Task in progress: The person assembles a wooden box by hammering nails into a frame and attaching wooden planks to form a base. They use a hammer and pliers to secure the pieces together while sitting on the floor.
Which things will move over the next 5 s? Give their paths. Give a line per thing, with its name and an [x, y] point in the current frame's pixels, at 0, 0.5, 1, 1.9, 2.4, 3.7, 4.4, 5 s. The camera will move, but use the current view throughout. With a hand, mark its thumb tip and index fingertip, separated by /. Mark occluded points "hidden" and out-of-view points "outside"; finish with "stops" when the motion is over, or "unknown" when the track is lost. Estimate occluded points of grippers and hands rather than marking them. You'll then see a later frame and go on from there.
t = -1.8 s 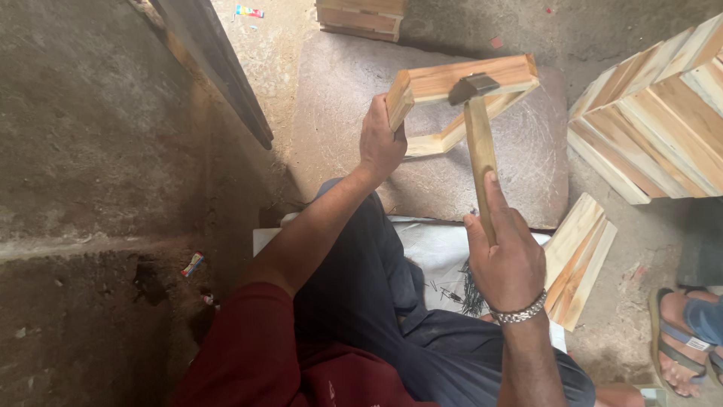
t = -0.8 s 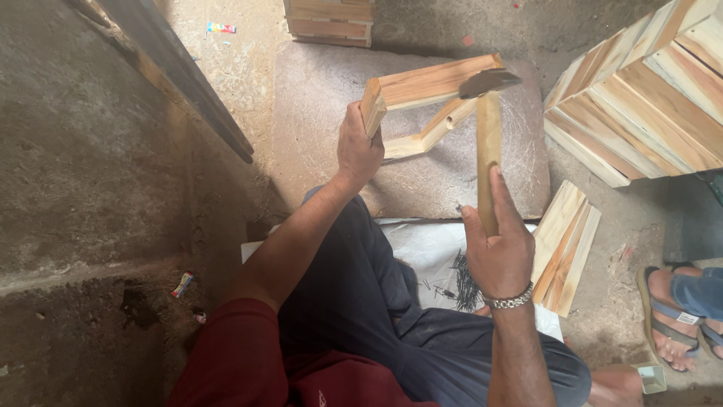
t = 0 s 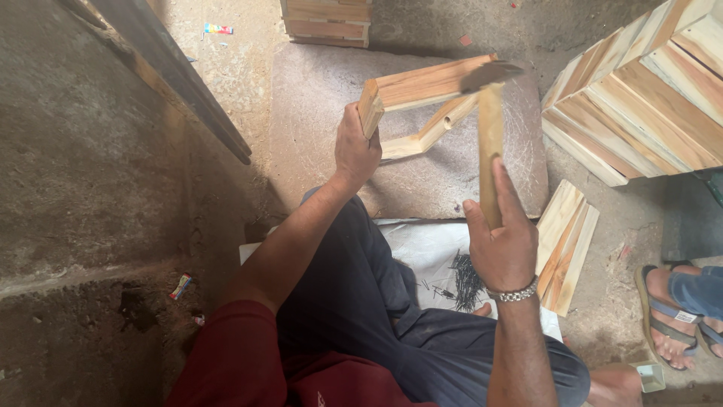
hammer with wooden handle: [490, 141] [455, 135] [518, 124] [496, 129] [553, 149] [461, 260] [458, 263] [447, 259]
rectangular wooden frame: [427, 107] [427, 107] [429, 108] [430, 111] [426, 110] [429, 114] [370, 125] [409, 147]
left hand: [374, 123]/[365, 106] [376, 122]/[367, 106] [377, 124]/[369, 106] [378, 123]/[369, 106] [376, 125]/[366, 110] [388, 93]/[401, 67] [342, 70]/[339, 69] [433, 131]/[461, 130]
right hand: [465, 201]/[500, 158] [445, 198]/[467, 148] [490, 181]/[524, 132] [477, 193]/[506, 147] [520, 193]/[565, 157] [448, 272]/[467, 252] [445, 275]/[467, 254] [428, 264]/[473, 246]

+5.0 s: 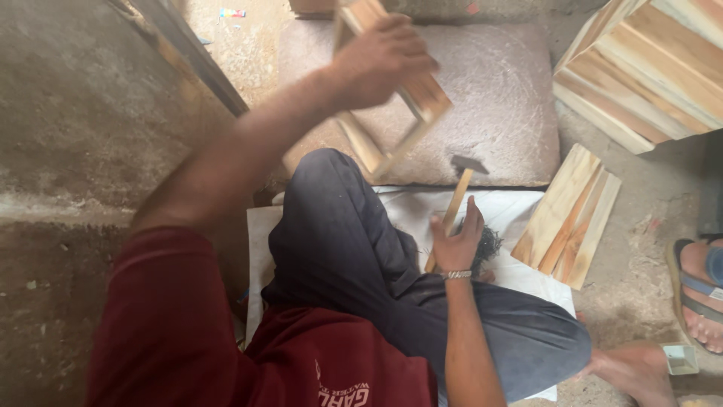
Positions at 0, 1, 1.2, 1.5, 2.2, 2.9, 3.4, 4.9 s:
rectangular wooden frame: [390, 90] [678, 239] outside outside outside hidden hidden outside
left hand: [412, 72]/[439, 67] [478, 227]/[477, 190] [455, 196]/[455, 181] [389, 195]/[388, 188] [381, 199]/[382, 190] [377, 209]/[379, 198] stops
right hand: [433, 217]/[476, 195] [507, 248]/[533, 257] [643, 376]/[669, 400] outside outside [566, 279]/[588, 279] [516, 270]/[540, 262] [521, 270]/[543, 265]

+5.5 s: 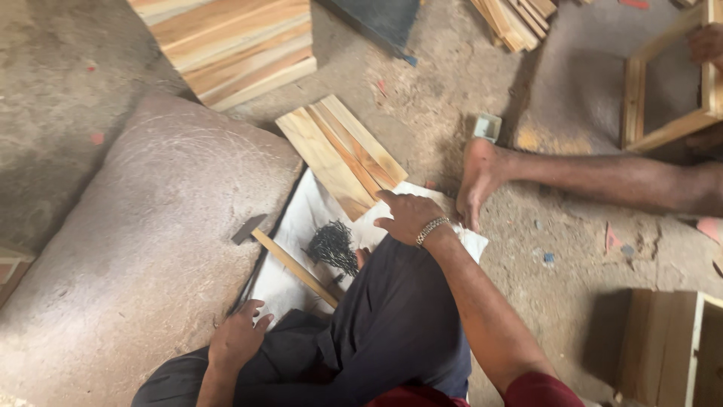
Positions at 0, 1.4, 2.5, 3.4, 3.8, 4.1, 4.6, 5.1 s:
rectangular wooden frame: [676, 79] [676, 79] [676, 79] [676, 79] [676, 79] [690, 187] [631, 197] [315, 261]
left hand: [269, 317]/[259, 303] [271, 305]/[261, 294] [314, 335]/[308, 325] [290, 332]/[294, 313] [283, 315]/[281, 307] [286, 312]/[282, 309] [310, 277]/[302, 269] [219, 274]/[258, 259]
right hand: [377, 222]/[381, 194] [382, 213]/[386, 185] [353, 303]/[350, 295] [319, 316]/[312, 308] [555, 263]/[541, 254] outside outside/[712, 286] [420, 239]/[416, 224]

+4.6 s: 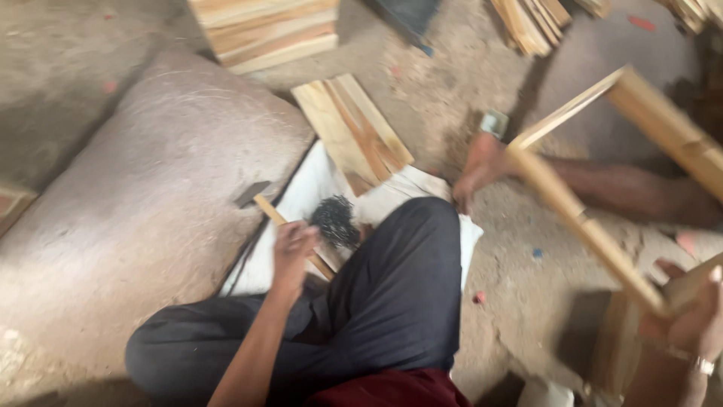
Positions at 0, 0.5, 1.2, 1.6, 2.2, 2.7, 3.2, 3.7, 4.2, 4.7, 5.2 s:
rectangular wooden frame: [638, 187] [307, 213] [140, 238] [138, 241] [152, 241] [166, 236] stops
bunch of wooden planks: [352, 130] [352, 130] [352, 130] [352, 130] [352, 130] [352, 130] [371, 122] [401, 94] [419, 130] [276, 164] [138, 254]
left hand: [313, 234]/[305, 225] [226, 217]/[265, 208] [121, 280]/[126, 279] [125, 297]/[96, 294] [130, 302]/[107, 300] [131, 278]/[94, 289] [367, 161]/[357, 163] [380, 151]/[373, 133] [383, 178]/[389, 169] [302, 230]/[286, 214] [253, 242]/[261, 244]
right hand: [717, 295]/[698, 278] [430, 203]/[426, 190] [225, 195]/[226, 180] [216, 195]/[219, 175] [215, 194]/[219, 176] [350, 141]/[355, 127] [404, 130]/[414, 113] [424, 89]/[404, 101] [453, 73]/[416, 58] [300, 109]/[296, 120] [110, 221]/[99, 196]

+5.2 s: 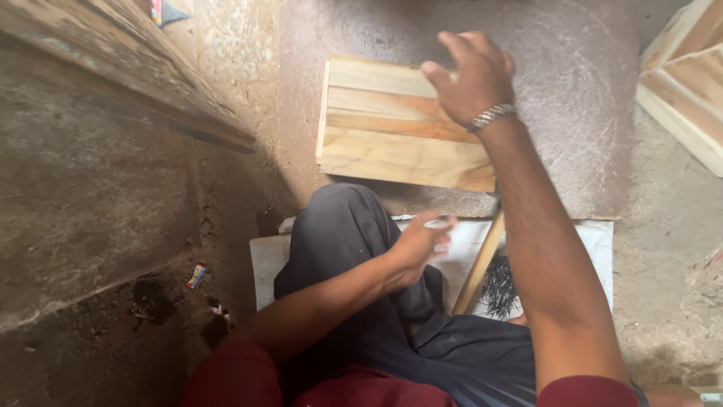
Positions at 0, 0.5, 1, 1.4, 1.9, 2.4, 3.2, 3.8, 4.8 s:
bunch of wooden planks: [409, 122] [423, 121] [419, 123] [424, 115] [418, 113] [418, 106] [436, 103] [445, 104] [461, 111]
left hand: [459, 217]/[453, 217] [351, 114]/[333, 85] [330, 104]/[313, 70] [352, 61]/[347, 49] [341, 56]/[340, 49] [342, 63]/[334, 37] [351, 63]/[348, 61] [357, 59]/[349, 56] [485, 91]/[473, 67]
right hand: [429, 69]/[446, 37] [463, 165]/[520, 134] [443, 184]/[503, 126] [445, 180]/[472, 133] [444, 179]/[478, 135] [439, 180]/[476, 128] [454, 174]/[521, 137] [458, 174]/[525, 140] [479, 187]/[502, 162]

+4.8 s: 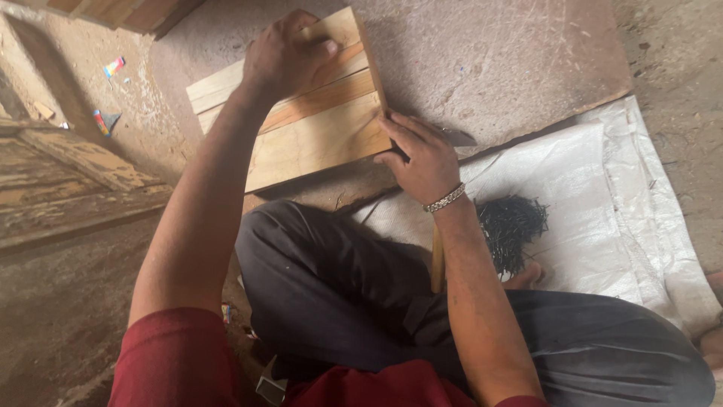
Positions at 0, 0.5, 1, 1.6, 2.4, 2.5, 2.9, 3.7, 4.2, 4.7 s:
hammer with wooden handle: [438, 235] [438, 235] [438, 235] [438, 235] [438, 235] [438, 235] [438, 235] [498, 197] [505, 174] [504, 168]
bunch of wooden planks: [294, 102] [294, 102] [297, 97] [293, 97] [301, 101] [298, 111] [291, 118] stops
left hand: [333, 46]/[313, 26] [337, 45]/[322, 27] [338, 40]/[326, 22] [340, 29]/[329, 18] [317, 57]/[281, 25] [277, 75]/[241, 49] [258, 204]/[224, 192] [467, 252]/[470, 228] [477, 257]/[478, 223] [485, 252]/[480, 238]
right hand: [375, 157]/[381, 119] [377, 156]/[383, 119] [375, 154]/[386, 115] [377, 155]/[387, 117] [388, 155]/[393, 111] [385, 154]/[389, 115] [409, 162]/[414, 117] [472, 206]/[484, 200] [478, 191]/[501, 173] [478, 189]/[511, 168]

